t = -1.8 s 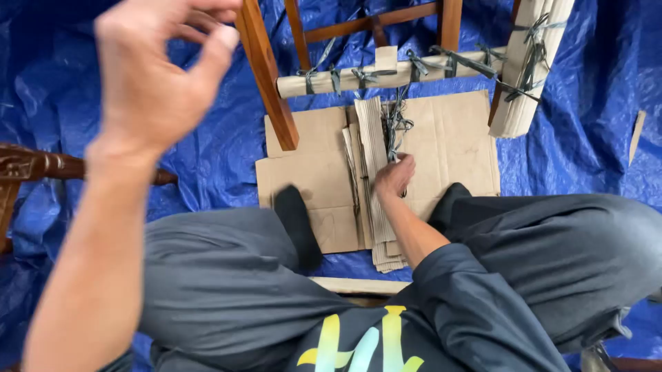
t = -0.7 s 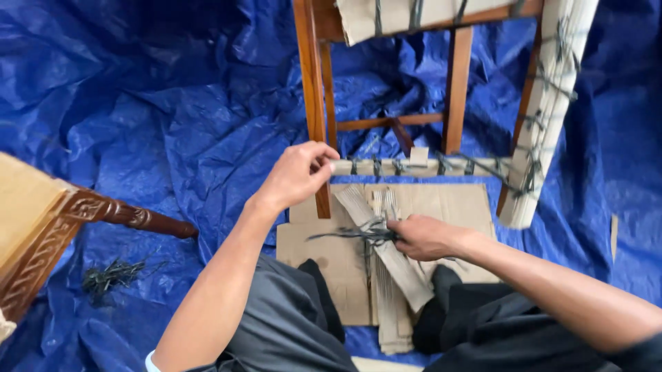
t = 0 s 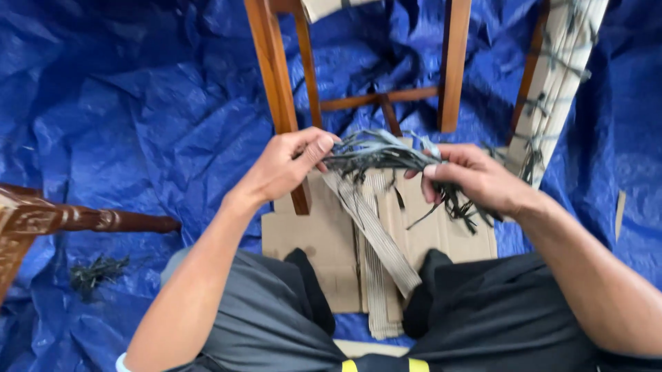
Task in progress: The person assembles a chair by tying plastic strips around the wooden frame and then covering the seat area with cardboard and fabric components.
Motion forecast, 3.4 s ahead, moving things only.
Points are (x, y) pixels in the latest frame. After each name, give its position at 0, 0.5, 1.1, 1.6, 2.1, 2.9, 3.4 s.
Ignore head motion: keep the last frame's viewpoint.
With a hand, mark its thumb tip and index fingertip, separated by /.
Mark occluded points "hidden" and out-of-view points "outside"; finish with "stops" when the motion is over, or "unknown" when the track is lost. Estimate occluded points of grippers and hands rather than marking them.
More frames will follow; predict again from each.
bundle of gray plastic strips: (405, 165) (424, 202) (434, 215) (399, 221) (396, 246) stops
long corrugated cardboard strip: (372, 229) (372, 229) (350, 215) (300, 225) (156, 165) (108, 142) (184, 125)
left hand: (329, 139)/(337, 145) (351, 222)/(353, 229) (348, 221)/(345, 218) (333, 268)/(350, 241) (292, 198)/(288, 141) (228, 105)/(230, 92) (273, 104)/(244, 77)
right hand: (429, 170)/(412, 177) (437, 198)/(429, 209) (446, 218)/(446, 211) (414, 231)/(419, 204) (296, 260)/(323, 225) (279, 191)/(271, 195) (291, 197)/(298, 197)

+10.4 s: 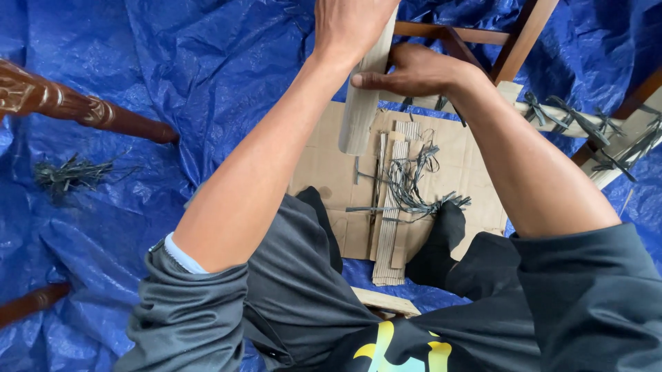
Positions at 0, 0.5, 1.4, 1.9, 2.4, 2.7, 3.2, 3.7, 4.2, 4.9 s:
long corrugated cardboard strip: (372, 57) (386, 51) (391, 59) (399, 42) stops
gray plastic tie strip: hidden (343, 64) (361, 79) (372, 89) (373, 86) (375, 88) (373, 54) (373, 75) (375, 78) (374, 71)
right hand: (358, 88)/(384, 77) (363, 91)/(371, 67) (367, 89)/(409, 51) (385, 93)/(396, 95) (388, 95)/(379, 89) (384, 94)/(378, 79) (379, 59)/(381, 55) (376, 79)/(370, 75) (384, 90)/(376, 71) (379, 77)/(391, 74)

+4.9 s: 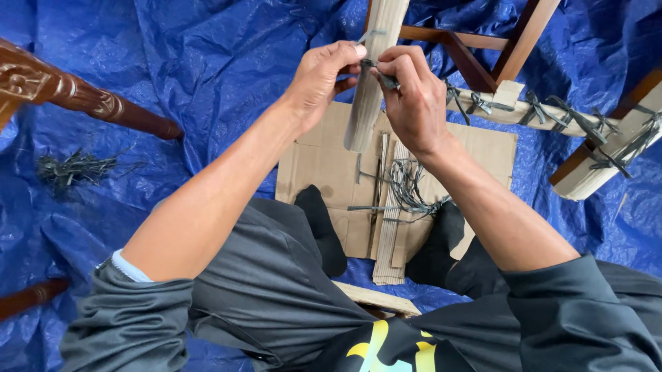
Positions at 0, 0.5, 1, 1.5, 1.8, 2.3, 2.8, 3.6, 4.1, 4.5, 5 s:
gray plastic tie strip: (369, 65) (364, 72) (369, 77) (372, 72) (365, 77) (365, 84) (353, 83) (366, 85) (361, 83) (358, 84) (364, 84)
left hand: (358, 49)/(363, 57) (324, 33)/(331, 41) (353, 52)/(349, 49) (376, 75)/(358, 73) (370, 67)/(348, 66) (358, 92)/(350, 86) (372, 81)/(359, 77) (356, 87)/(357, 79) (355, 85)/(349, 75) (351, 82)/(348, 74) (358, 88)/(352, 91)
right hand: (374, 71)/(386, 68) (388, 91)/(400, 96) (393, 76)/(402, 84) (372, 87)/(376, 80) (366, 89)/(370, 82) (376, 78)/(379, 83) (362, 94)/(362, 88) (373, 76)/(377, 80) (367, 79)/(376, 78) (357, 90)/(363, 82) (368, 88)/(367, 89)

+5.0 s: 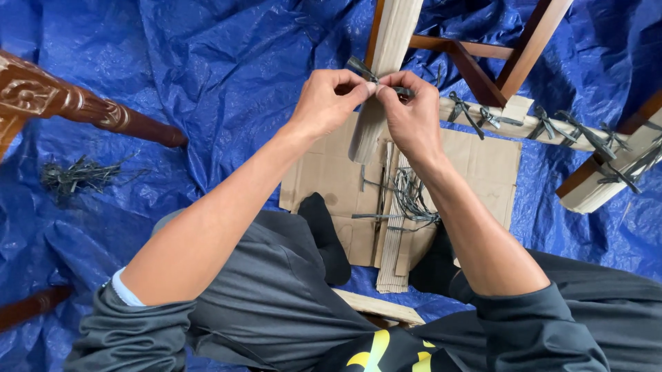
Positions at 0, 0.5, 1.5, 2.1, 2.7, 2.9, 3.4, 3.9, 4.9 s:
bundle of gray plastic strips: (412, 199) (412, 199) (412, 199) (419, 198) (436, 190) (466, 189) (478, 200) (467, 192) (418, 212)
gray plastic tie strip: (375, 82) (368, 82) (396, 78) stops
gray plastic tie strip: hidden hidden hidden hidden hidden hidden (424, 166) (426, 137) (482, 83)
left hand: (371, 87)/(363, 89) (367, 91)/(361, 91) (352, 95)/(343, 84) (356, 72)/(353, 56) (380, 71)/(378, 62) (408, 132)/(413, 119) (419, 176)/(429, 150) (415, 111)/(410, 105) (453, 82)/(448, 78)
right hand: (380, 87)/(380, 88) (370, 86)/(379, 86) (383, 157)/(392, 154) (404, 228)/(416, 206) (422, 202)/(427, 201) (455, 207)/(461, 207) (457, 212)/(465, 220) (456, 201)/(458, 209) (506, 118)/(513, 89)

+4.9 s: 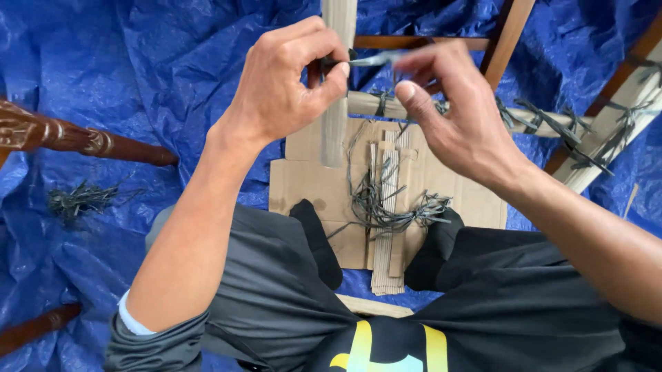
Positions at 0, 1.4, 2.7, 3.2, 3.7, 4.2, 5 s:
gray plastic tie strip: (366, 61) (273, 17) (294, 14) (297, 29) (305, 38) (310, 23) outside
left hand: (341, 66)/(336, 64) (279, 3)/(300, 28) (297, 46)/(282, 39) (277, 1)/(277, 3) (303, 15)/(300, 30) outside/(292, 18) outside
right hand: (401, 88)/(404, 61) (327, 14)/(317, 21) (304, 14)/(308, 11) (297, 47)/(317, 45) (315, 40)/(310, 27) (324, 43)/(329, 38) outside

